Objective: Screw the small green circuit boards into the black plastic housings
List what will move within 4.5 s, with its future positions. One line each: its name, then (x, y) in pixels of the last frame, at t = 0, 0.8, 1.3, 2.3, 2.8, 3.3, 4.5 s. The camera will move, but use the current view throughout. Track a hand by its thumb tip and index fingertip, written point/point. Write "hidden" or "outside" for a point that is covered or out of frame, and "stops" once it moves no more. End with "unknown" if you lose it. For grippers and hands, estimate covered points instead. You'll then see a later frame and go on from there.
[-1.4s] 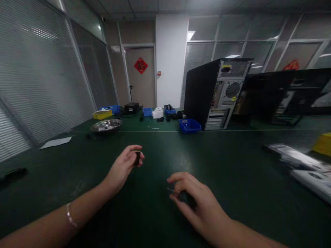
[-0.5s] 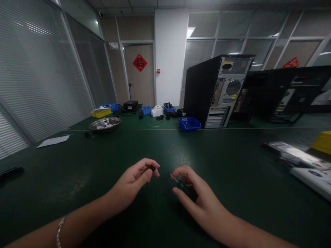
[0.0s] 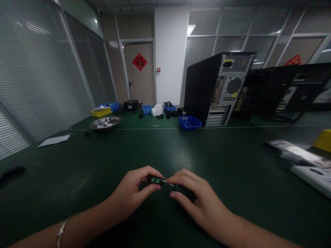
left hand: (159, 187)/(164, 182) (161, 188)/(167, 181) (161, 188)/(167, 181) (161, 183)/(165, 175) (162, 186)/(162, 168) (157, 177)/(165, 168) (159, 183)/(167, 181)

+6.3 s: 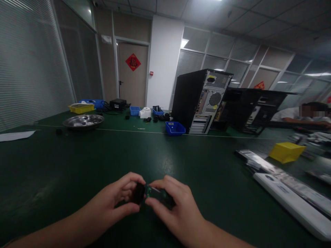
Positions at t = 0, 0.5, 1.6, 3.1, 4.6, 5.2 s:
green-handled screwdriver: (163, 195) (161, 205) (155, 209) (156, 196) (157, 200) (158, 200)
black plastic housing: (139, 194) (141, 201) (94, 145) (133, 184) (134, 193) (134, 193)
small green circuit board: (148, 192) (145, 201) hidden hidden (133, 192) (133, 191)
left hand: (140, 208)/(147, 187) (144, 219)/(147, 194) (95, 146)/(99, 140) (135, 180)/(145, 182) (136, 199)/(144, 190) (137, 199)/(145, 190)
right hand: (148, 201)/(148, 194) (144, 213)/(146, 203) (147, 214)/(139, 197) (151, 202)/(142, 187) (151, 201)/(136, 193) (151, 201)/(136, 193)

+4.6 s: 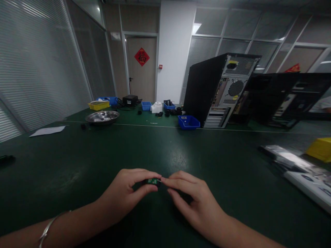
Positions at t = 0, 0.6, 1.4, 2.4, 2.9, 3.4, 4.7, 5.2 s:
green-handled screwdriver: (177, 191) (178, 191) (177, 192) (174, 195) (176, 188) (176, 189) (176, 187) (173, 204)
black plastic housing: (154, 183) (154, 182) (153, 181) (159, 179) (153, 179) (155, 182) (157, 211) (157, 189)
small green circuit board: (153, 181) (153, 181) (152, 179) (157, 178) (152, 178) (154, 181) (165, 213) (165, 213)
left hand: (156, 188)/(163, 180) (157, 188)/(164, 180) (157, 186)/(163, 178) (157, 185)/(167, 173) (155, 182)/(162, 176) (156, 184)/(164, 181) outside/(161, 207) (159, 204)/(166, 185)
right hand: (171, 191)/(156, 182) (171, 191)/(157, 182) (171, 193)/(157, 186) (170, 199)/(156, 189) (171, 189)/(159, 183) (171, 191)/(159, 185) (172, 195)/(167, 190) (165, 230)/(167, 211)

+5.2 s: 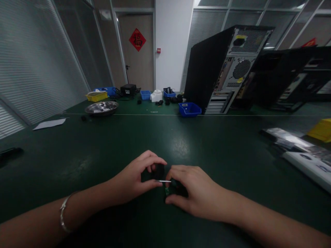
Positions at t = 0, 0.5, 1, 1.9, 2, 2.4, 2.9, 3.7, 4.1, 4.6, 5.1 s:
green-handled screwdriver: (175, 183) (176, 178) (175, 179) (181, 176) (181, 176) (182, 179) (181, 177) (178, 177) (179, 167) (175, 165) (175, 170)
black plastic housing: (159, 172) (159, 164) (160, 166) (163, 176) (163, 176) (162, 177) (165, 173) (120, 128) (137, 139) (153, 159) (154, 162)
small green circuit board: (167, 191) (168, 186) (169, 190) (167, 175) (168, 176) (166, 177) (167, 174) hidden hidden (151, 159) (153, 161)
left hand: (162, 184)/(167, 168) (163, 176)/(165, 157) (163, 179)/(166, 159) (171, 195)/(171, 171) (171, 195)/(170, 171) (172, 196)/(169, 172) (170, 177)/(174, 167) (120, 129)/(124, 125) (137, 135)/(143, 137) (157, 164)/(163, 155) (159, 165)/(164, 163)
right hand: (168, 205)/(169, 189) (169, 199)/(164, 179) (169, 200)/(168, 185) (165, 183)/(168, 173) (165, 182)/(168, 174) (165, 186)/(167, 175) (165, 183)/(164, 171) (167, 181)/(162, 169) (168, 172)/(164, 163) (170, 169)/(161, 159) (171, 170)/(159, 162)

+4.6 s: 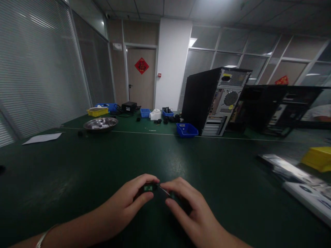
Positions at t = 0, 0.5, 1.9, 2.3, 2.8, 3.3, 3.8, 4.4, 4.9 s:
green-handled screwdriver: (173, 197) (174, 202) (174, 199) (175, 201) (173, 202) (176, 196) (169, 206) (172, 199) (172, 203)
black plastic housing: (150, 187) (151, 191) (150, 189) (150, 188) (151, 189) (151, 182) (153, 182) (152, 192) (152, 196)
small green circuit board: (148, 188) (150, 190) (149, 188) (150, 188) (151, 190) (150, 183) (150, 187) (151, 192) (152, 197)
left hand: (154, 194)/(161, 183) (156, 195)/(161, 193) (155, 194)/(157, 187) (155, 196)/(156, 189) (155, 197)/(158, 190) (153, 183)/(157, 182) (152, 184)/(160, 175) (152, 198)/(164, 188) (151, 199)/(164, 194)
right hand: (168, 201)/(158, 189) (169, 203)/(157, 192) (169, 203)/(158, 189) (170, 204)/(159, 199) (169, 207)/(158, 201) (172, 200)/(161, 188) (166, 215)/(149, 198) (170, 204)/(159, 195) (168, 206)/(157, 201)

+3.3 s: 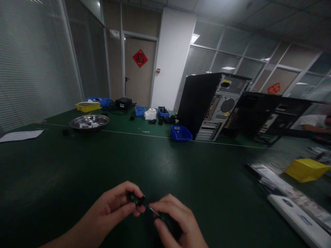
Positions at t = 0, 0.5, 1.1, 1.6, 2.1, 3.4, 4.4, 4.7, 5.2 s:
green-handled screwdriver: (162, 217) (154, 229) (158, 220) (157, 224) (158, 224) (162, 224) (168, 234) (165, 239) (164, 239)
black plastic housing: (137, 200) (139, 199) (138, 211) (137, 215) (137, 213) outside (142, 232) (141, 233) (142, 226)
small green circuit board: (136, 200) (136, 204) (136, 209) (138, 215) hidden outside (146, 235) (146, 238) (146, 234)
left hand: (139, 202)/(143, 199) (138, 202)/(148, 189) (136, 218)/(151, 206) (136, 218)/(150, 212) (137, 214)/(148, 210) outside/(144, 244) outside/(148, 225) outside/(147, 226) (151, 244)/(150, 228)
right hand: (159, 220)/(147, 209) (151, 238)/(133, 220) (155, 225)/(144, 215) (154, 226)/(142, 222) (150, 227)/(142, 221) (152, 233)/(147, 224) (146, 243)/(145, 231) outside/(143, 238) (146, 245)/(141, 232)

